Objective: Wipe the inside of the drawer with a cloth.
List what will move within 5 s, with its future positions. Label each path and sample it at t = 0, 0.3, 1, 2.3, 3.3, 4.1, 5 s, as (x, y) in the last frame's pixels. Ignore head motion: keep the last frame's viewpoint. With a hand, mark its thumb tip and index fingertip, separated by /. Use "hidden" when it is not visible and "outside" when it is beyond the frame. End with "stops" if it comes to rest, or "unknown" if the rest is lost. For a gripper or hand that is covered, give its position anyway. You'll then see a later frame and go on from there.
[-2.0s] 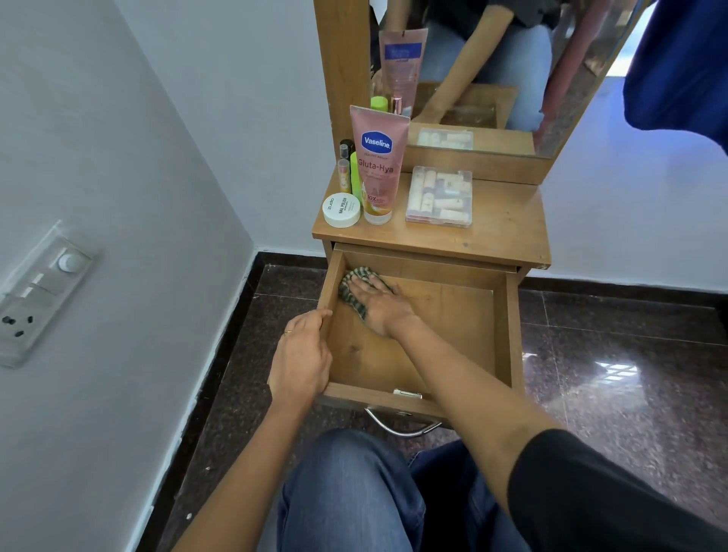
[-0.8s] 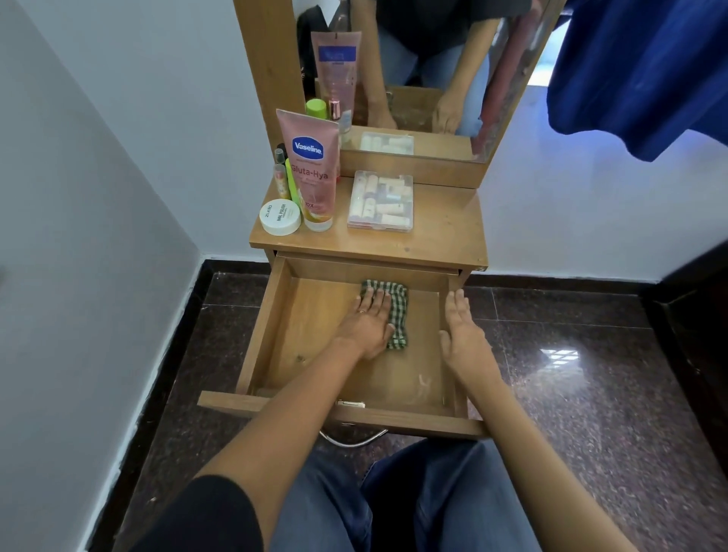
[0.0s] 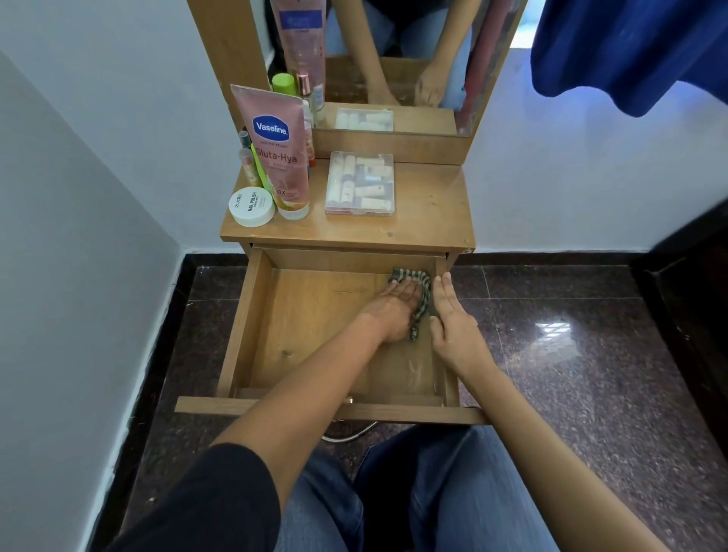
green checkered cloth: (415, 296) (409, 333) (411, 371) (353, 369) (382, 369) (412, 369) (410, 353)
left hand: (405, 316)/(420, 278) (389, 352)/(424, 325) (373, 374)/(422, 383) (319, 376)/(364, 382) (352, 378)/(391, 383) (388, 379)/(422, 385) (392, 357)/(424, 347)

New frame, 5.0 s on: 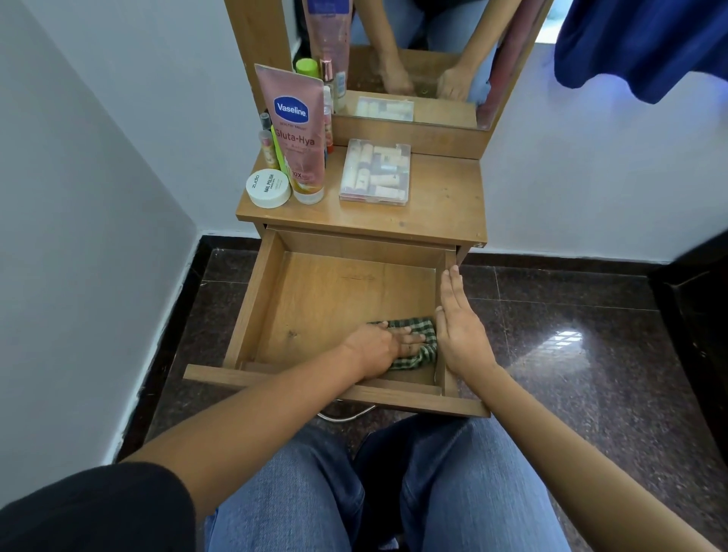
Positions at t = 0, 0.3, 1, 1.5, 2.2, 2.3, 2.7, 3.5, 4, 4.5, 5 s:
green checkered cloth: (414, 343) (416, 296) (420, 291) (407, 286) (305, 272) (306, 275) (341, 329) (329, 332) (370, 276) (379, 260) (304, 251)
left hand: (396, 345)/(429, 338) (409, 307)/(428, 282) (423, 297)/(427, 267) (406, 297)/(404, 264) (314, 278)/(302, 253) (316, 283)/(305, 258) (342, 332)/(347, 303) (298, 324)/(293, 295) (298, 326)/(294, 296) stops
right hand: (440, 305)/(445, 267) (438, 305)/(444, 268) (437, 304)/(443, 267) (440, 303)/(445, 265) (439, 303)/(444, 264) (440, 303)/(444, 265) (445, 307)/(446, 268) (329, 333)/(340, 323) (387, 271)/(380, 263) (381, 290)/(353, 269) (340, 279)/(301, 258)

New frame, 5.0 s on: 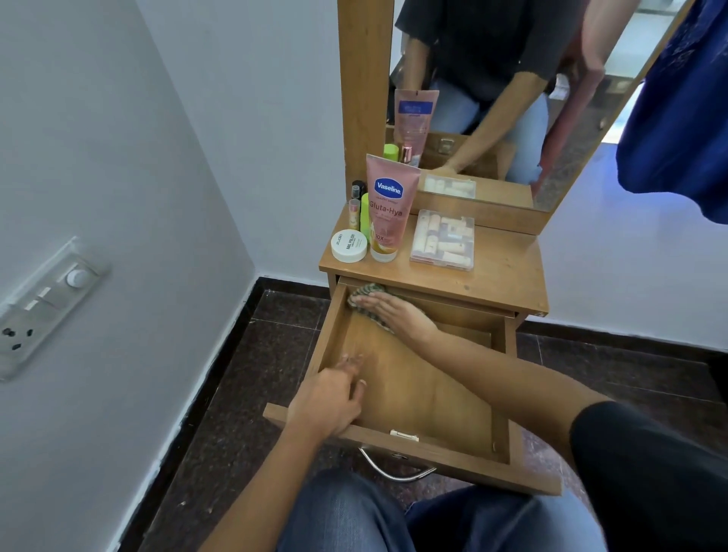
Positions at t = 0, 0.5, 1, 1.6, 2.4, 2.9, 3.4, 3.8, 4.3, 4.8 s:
green checkered cloth: (369, 303) (444, 320) (365, 302) (423, 355) (403, 390) (384, 338) (349, 328) (346, 338) (344, 344) (358, 400)
left hand: (363, 376)/(363, 348) (361, 377)/(361, 350) (358, 375)/(353, 332) (333, 359)/(332, 323) (322, 359)/(324, 322) (319, 359)/(322, 321) (317, 358)/(321, 321) (316, 359)/(316, 320) stops
right hand: (399, 332)/(366, 310) (459, 339)/(433, 314) (397, 334)/(361, 308) (429, 376)/(408, 340) (411, 419)/(388, 382) (361, 379)/(382, 322) (329, 356)/(342, 312) (330, 323)/(345, 307) (328, 359)/(342, 314) (373, 400)/(333, 388)

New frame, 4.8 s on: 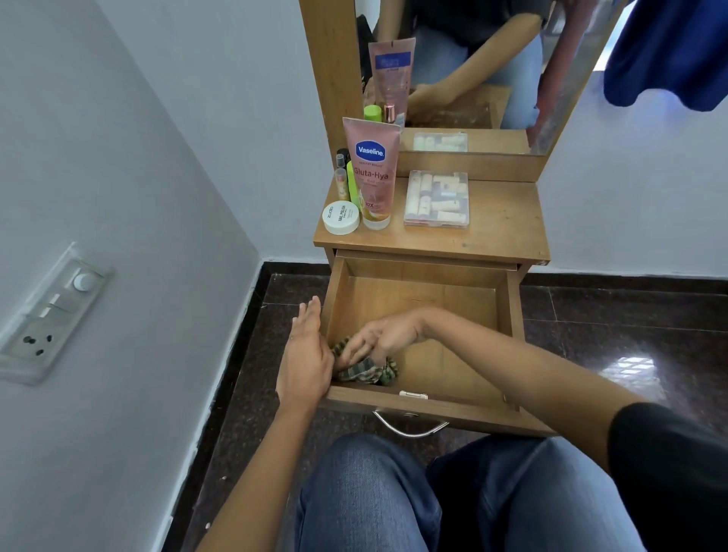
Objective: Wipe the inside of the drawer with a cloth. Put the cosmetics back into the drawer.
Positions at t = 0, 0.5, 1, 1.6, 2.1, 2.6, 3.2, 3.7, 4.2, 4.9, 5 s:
green checkered cloth: (366, 366) (401, 374) (488, 387) (486, 285) (503, 313) (505, 344) (545, 326) (520, 209) (513, 194) (515, 199) (515, 199)
clear plastic cosmetics box: (437, 198) (437, 198) (437, 198) (437, 198) (437, 198) (437, 198) (437, 198) (437, 198) (437, 198) (440, 204) (442, 216)
left hand: (315, 333)/(312, 294) (318, 334)/(316, 297) (321, 333)/(323, 295) (324, 337)/(326, 296) (326, 338)/(328, 298) (326, 340)/(330, 299) (376, 326)/(370, 292) (427, 317)/(416, 283) (442, 259)/(427, 228) (430, 231)/(402, 210) (424, 244)/(405, 222)
right hand: (380, 366)/(341, 358) (420, 387)/(374, 380) (512, 387)/(476, 391) (493, 306)/(494, 299) (549, 349)/(497, 304) (548, 377)/(495, 340) (577, 316)/(544, 304) (491, 241)/(498, 226) (511, 221)/(499, 198) (467, 229)/(459, 222) (469, 242)/(464, 225)

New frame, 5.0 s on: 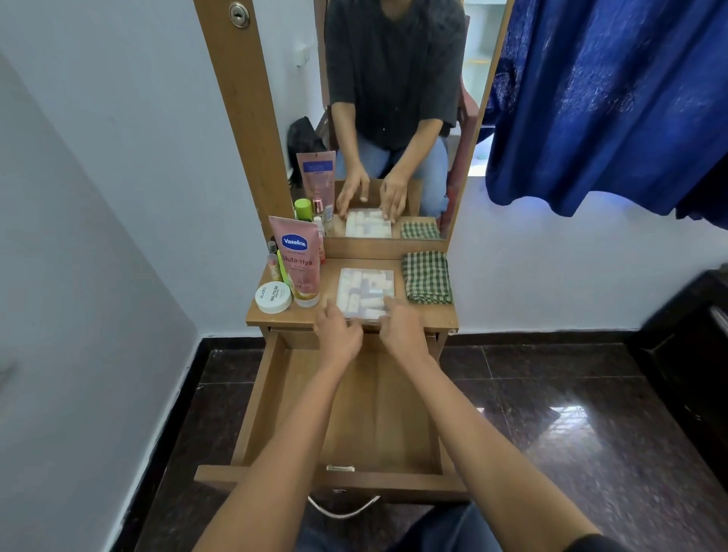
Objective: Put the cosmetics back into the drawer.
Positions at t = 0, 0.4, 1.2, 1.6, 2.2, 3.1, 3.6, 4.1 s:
clear plastic cosmetics box: (365, 294) (373, 352) (394, 381) (398, 377) (389, 385) stops
pink Vaseline tube: (299, 262) (299, 262) (299, 262) (299, 262) (299, 262) (301, 260) (351, 337) (373, 438)
round white jar: (273, 297) (273, 297) (273, 297) (273, 297) (273, 297) (276, 296) (286, 355) (296, 393)
left hand: (352, 319)/(335, 299) (353, 382)/(341, 359) (382, 402)/(376, 396) (384, 392)/(380, 390) (309, 343)/(287, 328) (296, 301)/(262, 287) (305, 366)/(277, 338) (307, 415)/(288, 371)
right hand: (390, 316)/(385, 301) (396, 387)/(395, 357) (414, 407)/(409, 395) (404, 402)/(399, 392) (352, 332)/(362, 321) (294, 270)/(313, 261) (353, 346)/(352, 327) (381, 437)/(367, 412)

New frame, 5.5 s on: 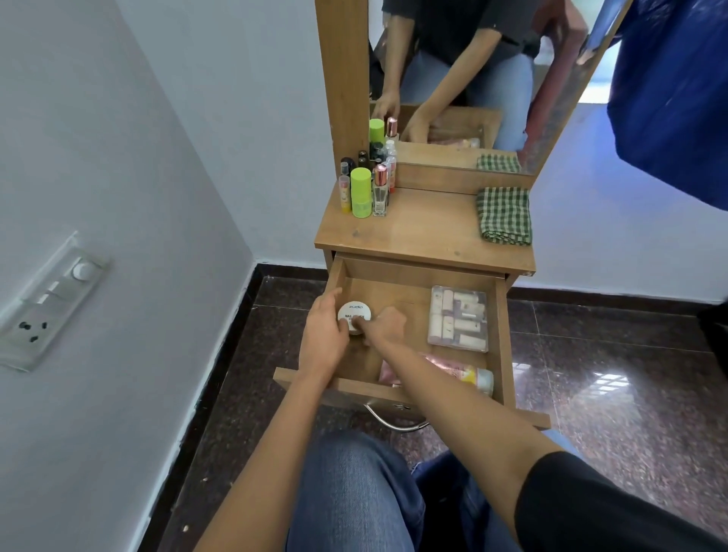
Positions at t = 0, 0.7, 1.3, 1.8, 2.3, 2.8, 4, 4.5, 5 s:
glass bottle with metallic pink cap: (380, 191) (380, 191) (380, 189) (380, 192) (395, 204) (396, 262) (354, 335) (334, 337) (331, 338)
slim pink and yellow vial: (345, 193) (345, 193) (343, 193) (344, 193) (339, 211) (337, 303) (331, 362) stops
left hand: (341, 318)/(337, 286) (344, 266)/(330, 253) (345, 205)/(337, 189) (345, 199)/(339, 193) (340, 213)/(334, 206) (341, 315)/(335, 309) (328, 361)/(338, 359) (317, 334)/(321, 317) (316, 340)/(324, 318)
right hand: (352, 317)/(363, 326) (396, 224)/(402, 210) (373, 200)/(385, 183) (375, 202)/(389, 190) (389, 212)/(402, 201) (389, 270)/(399, 255) (359, 351)/(355, 328) (338, 350)/(339, 329) (353, 360)/(349, 352)

